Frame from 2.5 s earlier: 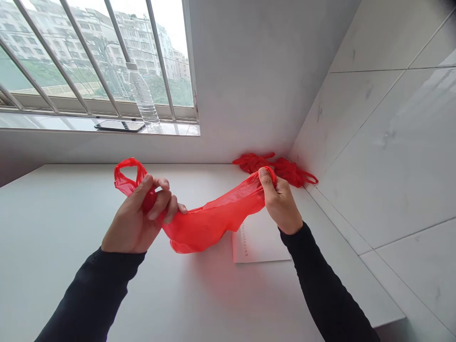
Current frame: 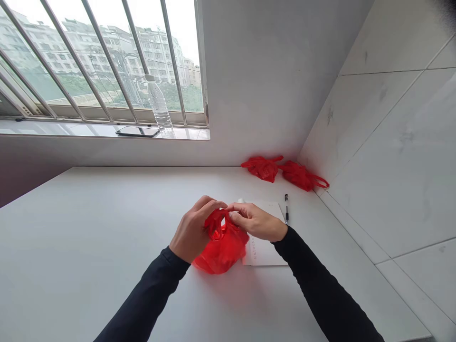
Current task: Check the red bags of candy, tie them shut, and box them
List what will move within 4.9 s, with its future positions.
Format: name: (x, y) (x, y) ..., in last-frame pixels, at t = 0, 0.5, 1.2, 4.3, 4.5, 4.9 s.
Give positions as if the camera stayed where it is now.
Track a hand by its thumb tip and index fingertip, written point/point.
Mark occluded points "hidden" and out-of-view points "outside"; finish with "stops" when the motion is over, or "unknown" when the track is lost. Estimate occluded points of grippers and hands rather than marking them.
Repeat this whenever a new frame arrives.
red plastic bag of candy: (221, 246) (223, 241) (199, 218) hidden hidden hidden
left hand: (209, 218)/(228, 211) (222, 209)/(230, 195) (160, 195)/(167, 206) unknown
right hand: (227, 215)/(220, 220) (236, 202)/(235, 203) (241, 213)/(241, 221) (258, 218)/(252, 216) (257, 219)/(252, 217) (262, 202)/(260, 200)

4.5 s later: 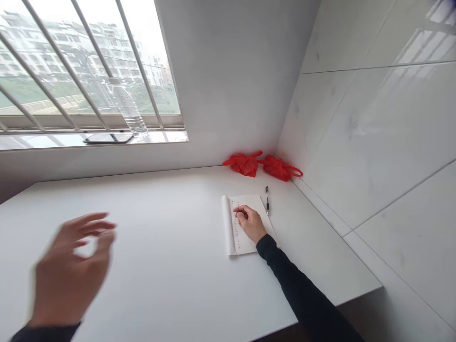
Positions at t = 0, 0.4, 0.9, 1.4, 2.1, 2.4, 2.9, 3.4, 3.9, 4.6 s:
red plastic bag of candy: (244, 163) (244, 163) (237, 167) (188, 221) (191, 248) (193, 237) (186, 231) (185, 233) (186, 233) (192, 221)
right hand: (239, 213)/(235, 213) (245, 197)/(244, 195) (241, 173)/(242, 173) (212, 216)/(207, 222) (217, 223)/(214, 225) (221, 223)/(218, 215) (227, 213)/(226, 215) (222, 216)/(222, 220) (203, 203)/(208, 202) (226, 175)/(228, 181)

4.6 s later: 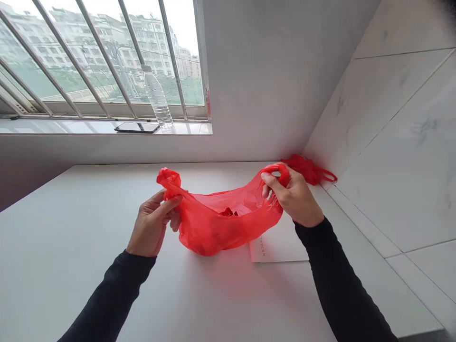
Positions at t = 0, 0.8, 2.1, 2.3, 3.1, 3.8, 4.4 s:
red plastic bag of candy: (222, 221) (230, 231) (217, 249) (218, 247) (219, 255) (217, 252) (217, 251)
left hand: (183, 197)/(181, 201) (199, 222)/(201, 208) (210, 219)/(200, 233) (213, 226)/(204, 238) (214, 256)/(217, 252) (212, 248)/(218, 242) (212, 248)/(218, 247)
right hand: (264, 173)/(264, 180) (260, 202)/(263, 202) (225, 244)/(212, 243) (233, 239)/(233, 239) (242, 263)/(247, 267) (236, 243)/(234, 246) (240, 239)/(238, 244)

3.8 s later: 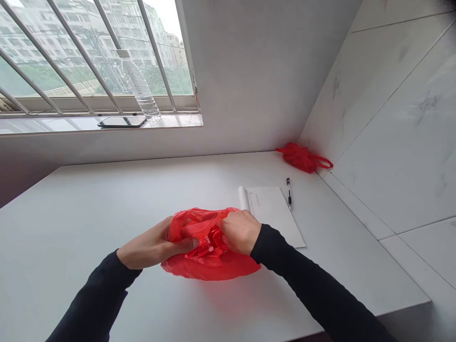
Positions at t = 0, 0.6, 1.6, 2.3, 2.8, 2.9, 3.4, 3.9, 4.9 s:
red plastic bag of candy: (209, 246) (209, 246) (216, 226) (193, 240) (200, 256) (203, 259) (203, 257) (199, 256) (202, 251)
left hand: (202, 243)/(209, 237) (202, 244)/(209, 242) (188, 208)/(188, 205) (157, 194)/(173, 198) (211, 234)/(214, 229) (216, 242)/(212, 237) (204, 214)/(201, 241) (193, 206)/(193, 213) (193, 212)/(202, 205)
right hand: (230, 236)/(229, 239) (234, 232)/(233, 236) (258, 177)/(249, 191) (242, 189)/(230, 187) (210, 220)/(189, 211) (208, 224)/(188, 213) (212, 209)/(202, 200) (213, 246)/(191, 225) (203, 212)/(197, 217)

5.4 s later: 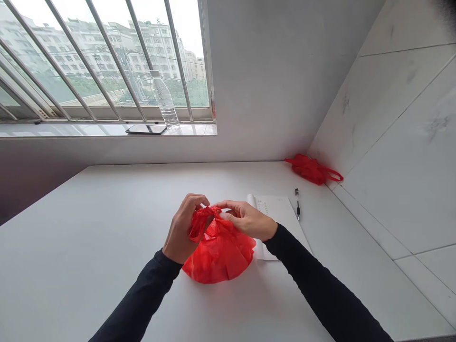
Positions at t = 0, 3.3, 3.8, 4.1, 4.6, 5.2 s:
red plastic bag of candy: (310, 169) (310, 169) (310, 169) (310, 169) (310, 169) (288, 175)

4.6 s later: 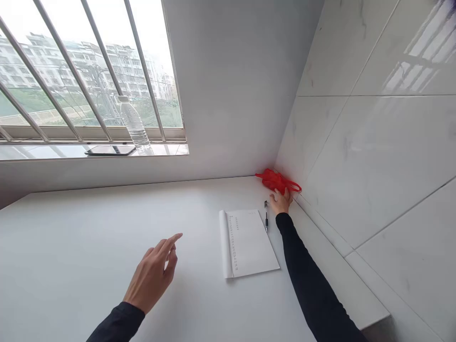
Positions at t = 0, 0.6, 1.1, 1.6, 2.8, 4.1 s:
red plastic bag of candy: (275, 181) (253, 193) (191, 260) (188, 247) (182, 245) (190, 249)
left hand: (173, 253)/(183, 237) (176, 239)/(176, 221) (178, 244)/(182, 231) (158, 232)/(155, 241) (154, 227)/(147, 227) (165, 248)/(156, 241)
right hand: (272, 193)/(276, 189) (257, 175)/(251, 174) (211, 234)/(211, 233) (218, 234)/(210, 232) (208, 224)/(220, 232) (212, 224)/(231, 228)

